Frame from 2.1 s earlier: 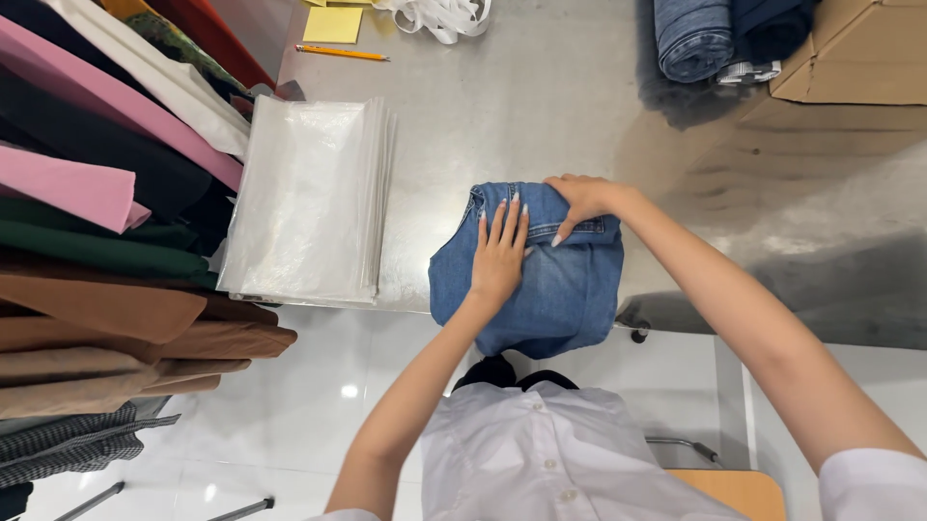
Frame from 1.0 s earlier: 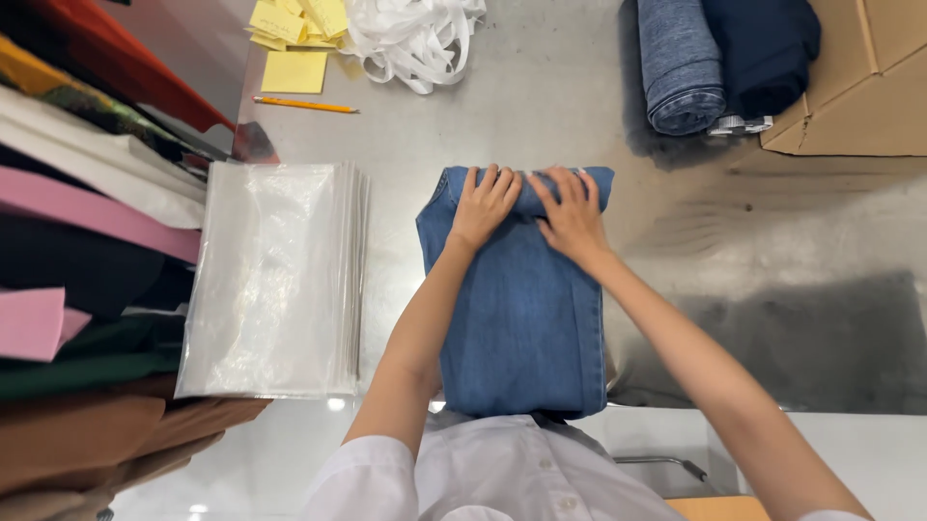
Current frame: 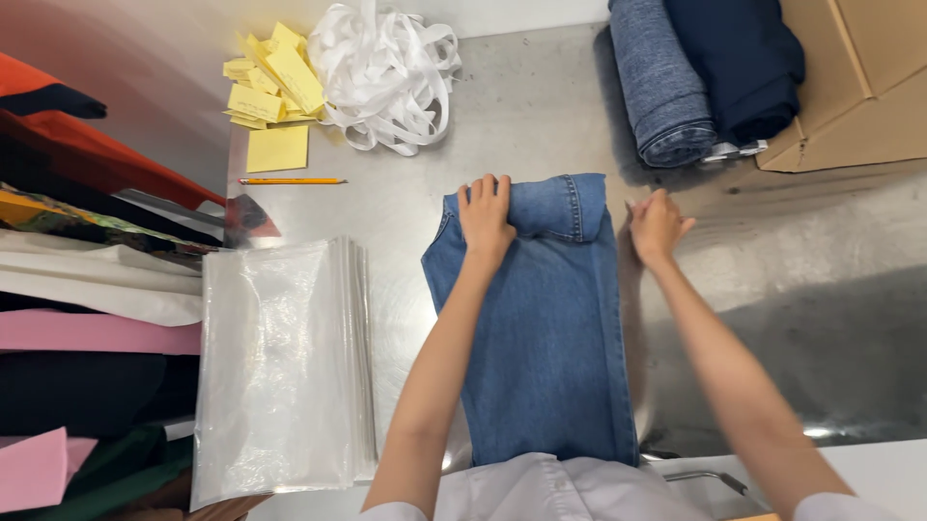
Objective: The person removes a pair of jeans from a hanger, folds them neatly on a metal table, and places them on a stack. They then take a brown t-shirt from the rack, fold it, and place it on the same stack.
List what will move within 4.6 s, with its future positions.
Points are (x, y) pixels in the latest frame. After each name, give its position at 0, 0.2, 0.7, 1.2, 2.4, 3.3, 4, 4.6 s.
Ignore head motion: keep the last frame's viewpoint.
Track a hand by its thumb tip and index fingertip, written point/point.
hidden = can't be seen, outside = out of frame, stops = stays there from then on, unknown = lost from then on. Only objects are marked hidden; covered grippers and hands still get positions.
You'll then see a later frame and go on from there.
medium blue jeans: (533, 311) (530, 318) (527, 330) (527, 330) (529, 370) (538, 395) (545, 388) (538, 358)
left hand: (495, 225)/(505, 184) (496, 237)/(505, 203) (517, 283)/(508, 248) (523, 313)/(514, 280) (484, 332)/(493, 316) (521, 411)/(515, 385) (495, 383)/(498, 314) (490, 327)/(493, 269)
right hand: (640, 205)/(646, 206) (602, 238)/(607, 217) (582, 190)/(590, 173) (529, 298)/(511, 227) (572, 351)/(546, 284) (553, 392)/(523, 311) (569, 393)/(545, 326) (578, 335)/(568, 275)

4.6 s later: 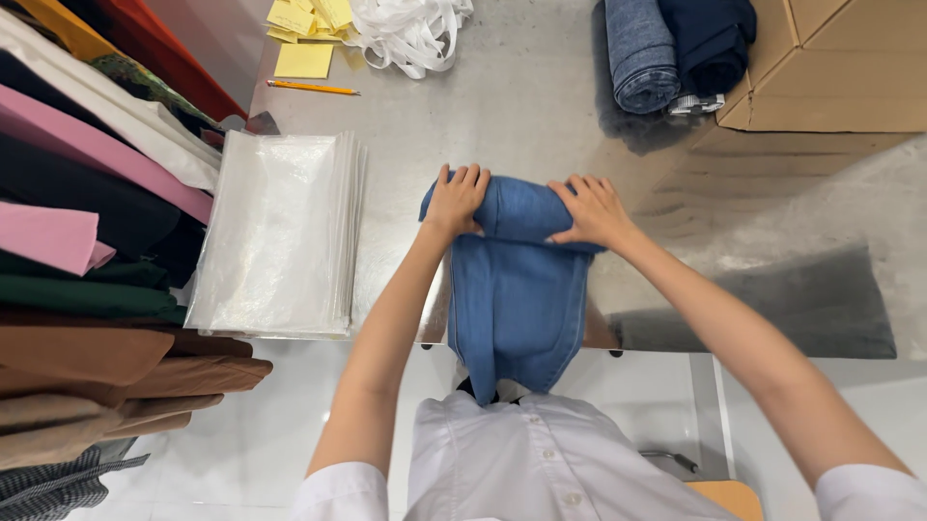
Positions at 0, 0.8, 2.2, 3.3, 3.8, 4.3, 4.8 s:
medium blue jeans: (516, 260) (521, 269) (521, 252) (519, 208) (496, 205) (470, 167) (497, 116)
left hand: (477, 233)/(486, 176) (511, 275)/(485, 239) (493, 246)/(512, 199) (487, 241)/(499, 198) (485, 220)/(470, 227) (458, 180)/(452, 189) (511, 128)/(488, 152)
right hand: (553, 242)/(550, 186) (537, 263)/(546, 219) (558, 264)/(547, 199) (527, 235)/(549, 184) (499, 257)/(540, 201) (468, 245)/(476, 193) (490, 198)/(503, 152)

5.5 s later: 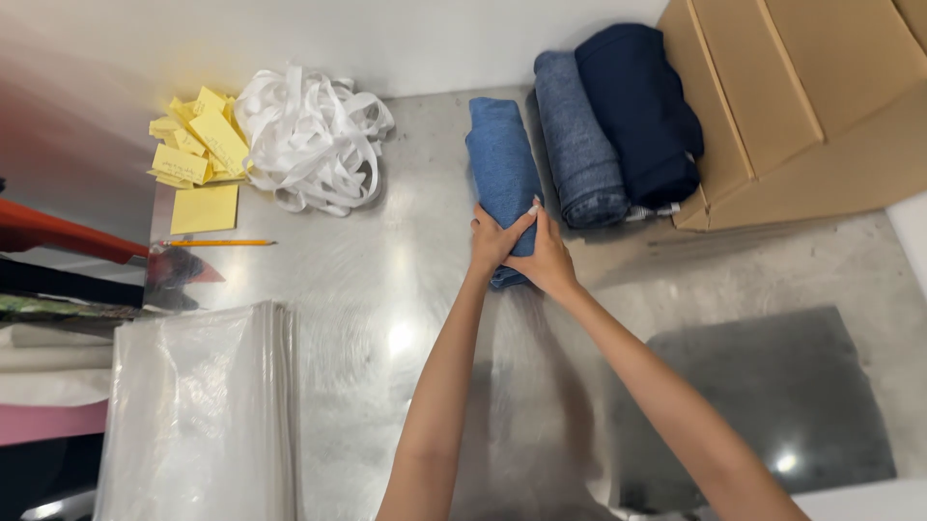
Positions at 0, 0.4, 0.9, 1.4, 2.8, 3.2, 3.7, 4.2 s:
medium blue jeans: (504, 185) (524, 133) (522, 119) (519, 124) (520, 168) (520, 168) (520, 168) hidden
left hand: (542, 211)/(478, 204) (548, 164)/(493, 159) (548, 137)/(540, 103) (541, 149)/(529, 122) outside outside outside outside
right hand: (498, 260)/(533, 198) (516, 218)/(552, 154) (517, 202)/(550, 138) (518, 195)/(543, 136) outside outside outside outside

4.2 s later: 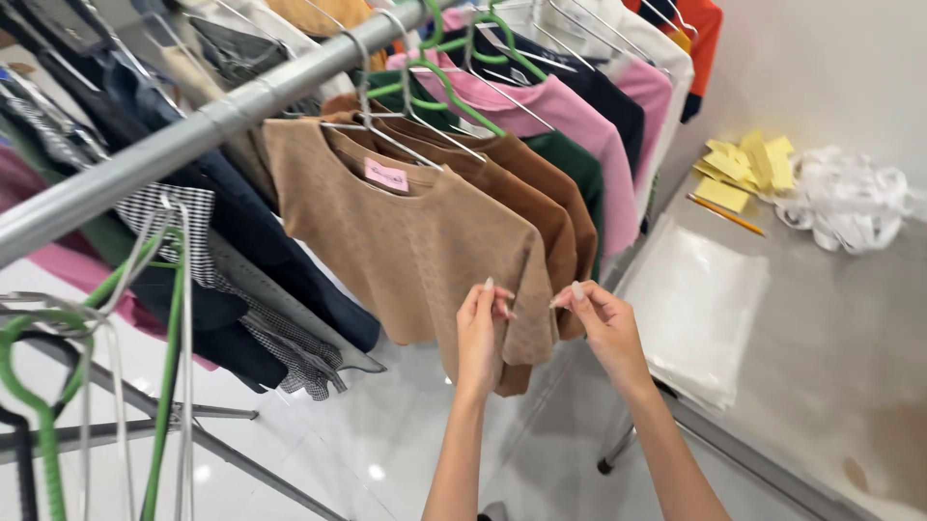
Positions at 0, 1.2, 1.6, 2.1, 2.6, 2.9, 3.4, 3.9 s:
light brown patterned shirt: (417, 246) (414, 250) (423, 256) (424, 257) (427, 271) (430, 277) (473, 317) (529, 364)
left hand: (489, 284)/(508, 297) (487, 274)/(464, 247) (511, 235)/(432, 206) (500, 246)/(463, 238) (511, 281)/(506, 296) (506, 282)/(499, 287) (448, 254)/(433, 269) (524, 293)/(522, 300)
right hand: (573, 286)/(557, 305) (530, 282)/(521, 284) (513, 299)/(504, 292) (497, 275)/(491, 261) (512, 315)/(511, 314) (508, 312)/(503, 316) (484, 294)/(478, 297) (568, 306)/(566, 326)

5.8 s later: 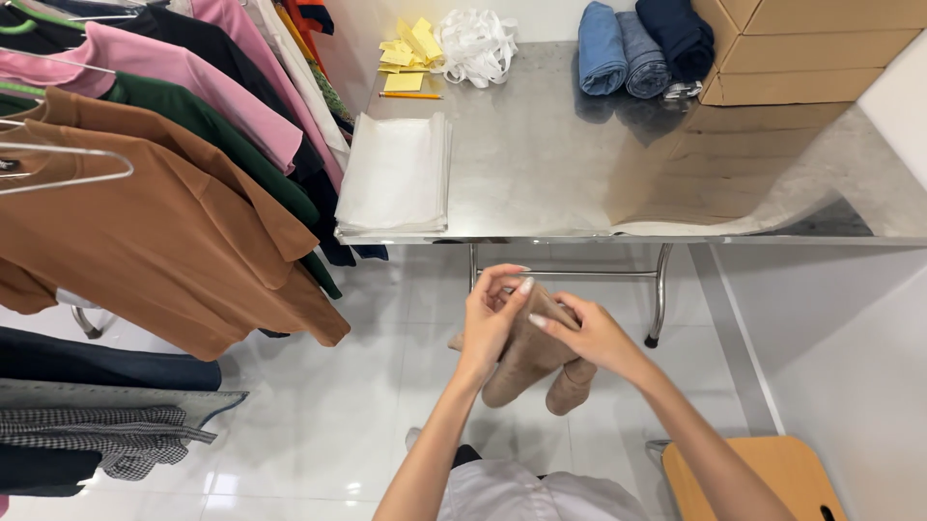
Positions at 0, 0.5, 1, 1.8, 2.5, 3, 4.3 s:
light brown patterned shirt: (533, 350) (547, 369) (557, 353) (537, 332) (497, 327) (509, 304) (482, 357)
left hand: (533, 285)/(524, 270) (538, 299)/(530, 291) (573, 295)/(564, 255) (433, 284)/(432, 282) (410, 265)/(414, 265) (443, 231)/(445, 246) (467, 322)/(444, 256)
right hand: (542, 325)/(538, 309) (555, 315)/(559, 330) (571, 297)/(562, 300) (615, 304)/(609, 285) (596, 262)/(584, 252) (577, 224)/(575, 219) (468, 329)/(443, 301)

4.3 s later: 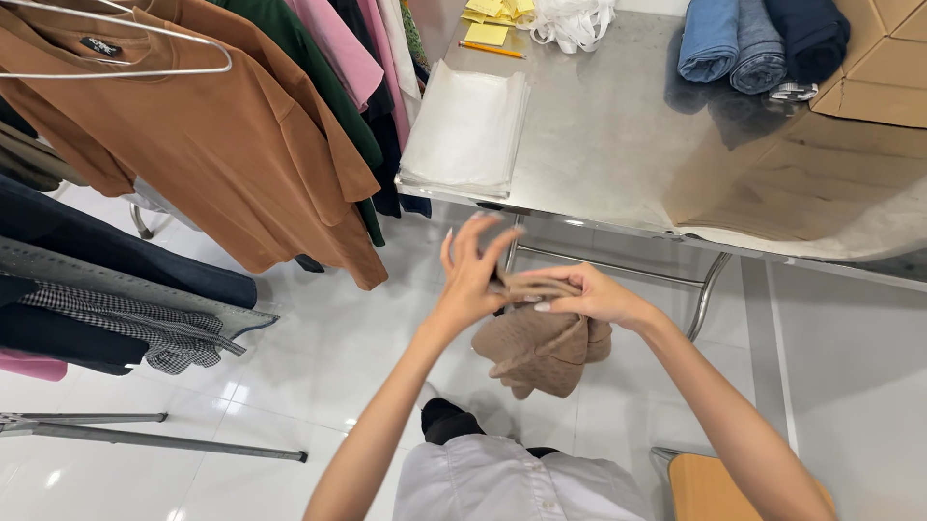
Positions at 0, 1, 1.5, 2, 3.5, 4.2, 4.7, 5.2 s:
light brown patterned shirt: (542, 340) (509, 304) (555, 310) (552, 310) (647, 175) (664, 171) (670, 172) (657, 182)
left hand: (528, 301)/(520, 229) (499, 261)/(514, 246) (483, 255)/(496, 241) (497, 261)/(496, 257) (621, 117)/(631, 101) (634, 96)/(639, 87) (660, 113)/(661, 96) (655, 128)/(646, 108)
right hand: (535, 310)/(513, 275) (585, 257)/(587, 241) (596, 295)/(613, 284) (635, 280)/(618, 283) (718, 145)/(703, 140) (718, 94)/(705, 108) (726, 137)/(722, 144) (719, 153)/(717, 151)

